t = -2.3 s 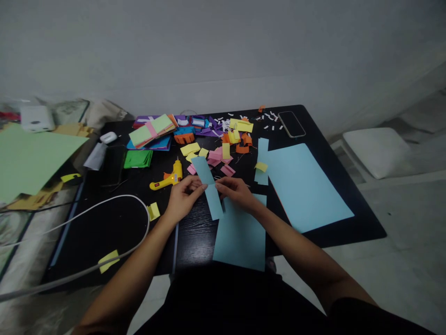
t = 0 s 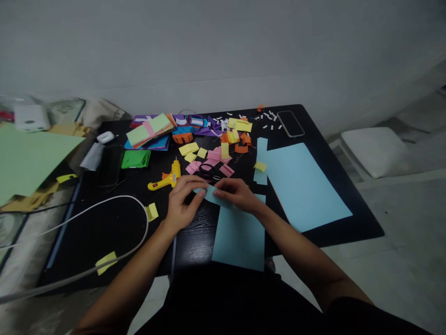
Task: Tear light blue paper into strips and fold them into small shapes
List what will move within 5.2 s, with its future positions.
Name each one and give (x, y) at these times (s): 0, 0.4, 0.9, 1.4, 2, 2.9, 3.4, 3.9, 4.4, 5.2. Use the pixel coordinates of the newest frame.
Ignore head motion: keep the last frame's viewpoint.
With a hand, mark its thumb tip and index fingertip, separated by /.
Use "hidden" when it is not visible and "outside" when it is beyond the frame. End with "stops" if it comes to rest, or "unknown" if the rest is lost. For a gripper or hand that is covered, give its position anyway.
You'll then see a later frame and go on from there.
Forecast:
light blue paper strip: (211, 195) (210, 208) (210, 212) (212, 206) (212, 203) (206, 191) (210, 197) (213, 193) (214, 192) (208, 189)
left hand: (204, 190)/(209, 185) (211, 201)/(209, 205) (211, 205)/(210, 210) (211, 199)/(209, 204) (212, 202)/(204, 208) (205, 189)/(203, 192) (208, 203)/(215, 189) (213, 203)/(219, 198) (214, 201)/(215, 205) (209, 189)/(201, 184)
right hand: (213, 193)/(213, 193) (212, 204)/(213, 205) (214, 206)/(213, 208) (213, 200)/(213, 202) (217, 202)/(217, 202) (212, 200)/(209, 188) (215, 185)/(218, 186) (216, 185)/(219, 187) (215, 185)/(217, 186) (214, 190)/(212, 189)

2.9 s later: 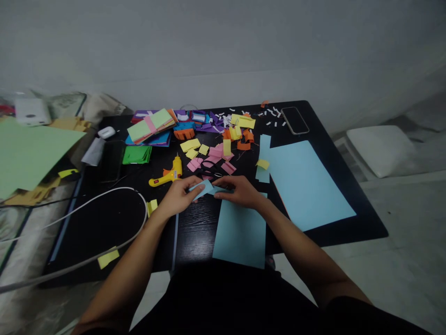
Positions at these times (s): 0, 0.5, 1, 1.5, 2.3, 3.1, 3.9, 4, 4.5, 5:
left hand: (206, 186)/(204, 189) (209, 200)/(216, 186) (214, 200)/(220, 196) (215, 198)/(216, 202) (210, 186)/(202, 181) (212, 189)/(210, 181) stops
right hand: (214, 197)/(211, 186) (217, 182)/(220, 184) (217, 182)/(221, 185) (217, 182)/(218, 183) (215, 187)/(213, 187) (213, 188)/(213, 185) stops

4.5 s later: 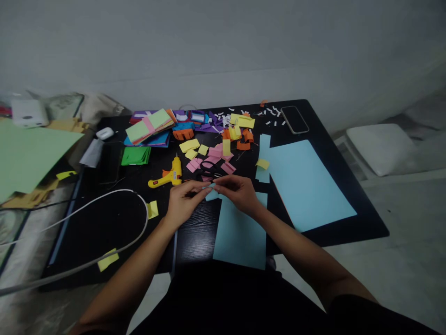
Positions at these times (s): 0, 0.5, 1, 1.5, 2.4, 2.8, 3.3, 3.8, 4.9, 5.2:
light blue paper strip: (212, 194) (212, 191) (213, 192) (211, 191) (210, 189) (211, 188) (212, 187) (210, 185) (209, 195) (209, 195)
right hand: (214, 189)/(212, 182) (213, 188)/(212, 183) (213, 187)/(211, 183) (212, 189)/(215, 183) (213, 187)/(214, 188) (211, 189)/(214, 182) (214, 184)/(220, 177) (214, 186)/(219, 180) (209, 193)/(213, 194) (212, 188)/(212, 191)

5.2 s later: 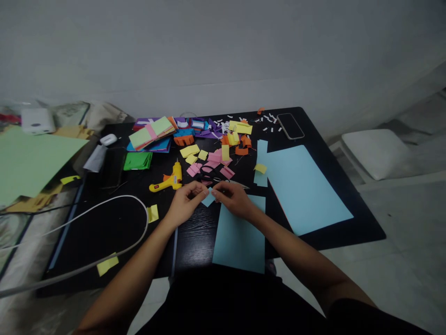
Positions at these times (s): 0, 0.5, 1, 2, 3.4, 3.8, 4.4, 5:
left hand: (211, 191)/(207, 194) (211, 191)/(208, 194) (210, 193)/(208, 196) (206, 188)/(204, 190) (206, 192)/(206, 183) (206, 195)/(210, 185) (209, 195)/(212, 184) (204, 190)/(209, 188)
right hand: (211, 192)/(212, 195) (209, 195)/(210, 197) (211, 195)/(213, 196) (211, 195)/(213, 192) (213, 191)/(212, 180) (212, 193)/(211, 180) (214, 190)/(214, 180) (214, 188)/(214, 183)

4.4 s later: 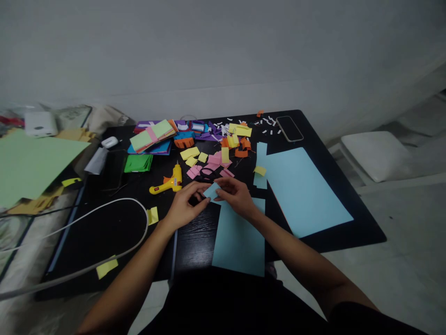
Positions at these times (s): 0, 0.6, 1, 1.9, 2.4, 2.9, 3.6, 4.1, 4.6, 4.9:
right hand: (214, 192)/(214, 183) (214, 191)/(214, 185) (214, 190)/(216, 188) (212, 192)/(212, 190) stops

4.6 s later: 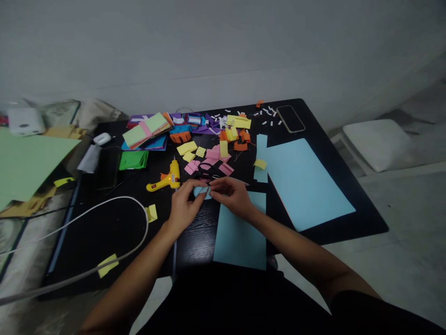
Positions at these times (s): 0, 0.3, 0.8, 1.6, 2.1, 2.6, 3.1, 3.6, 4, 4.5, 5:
right hand: (208, 195)/(209, 185) (208, 193)/(208, 186) (209, 192)/(209, 185) (207, 194)/(208, 190) (211, 191)/(211, 190) (214, 190)/(211, 189) (210, 191)/(209, 185) (216, 187)/(212, 186) (214, 189)/(208, 191) stops

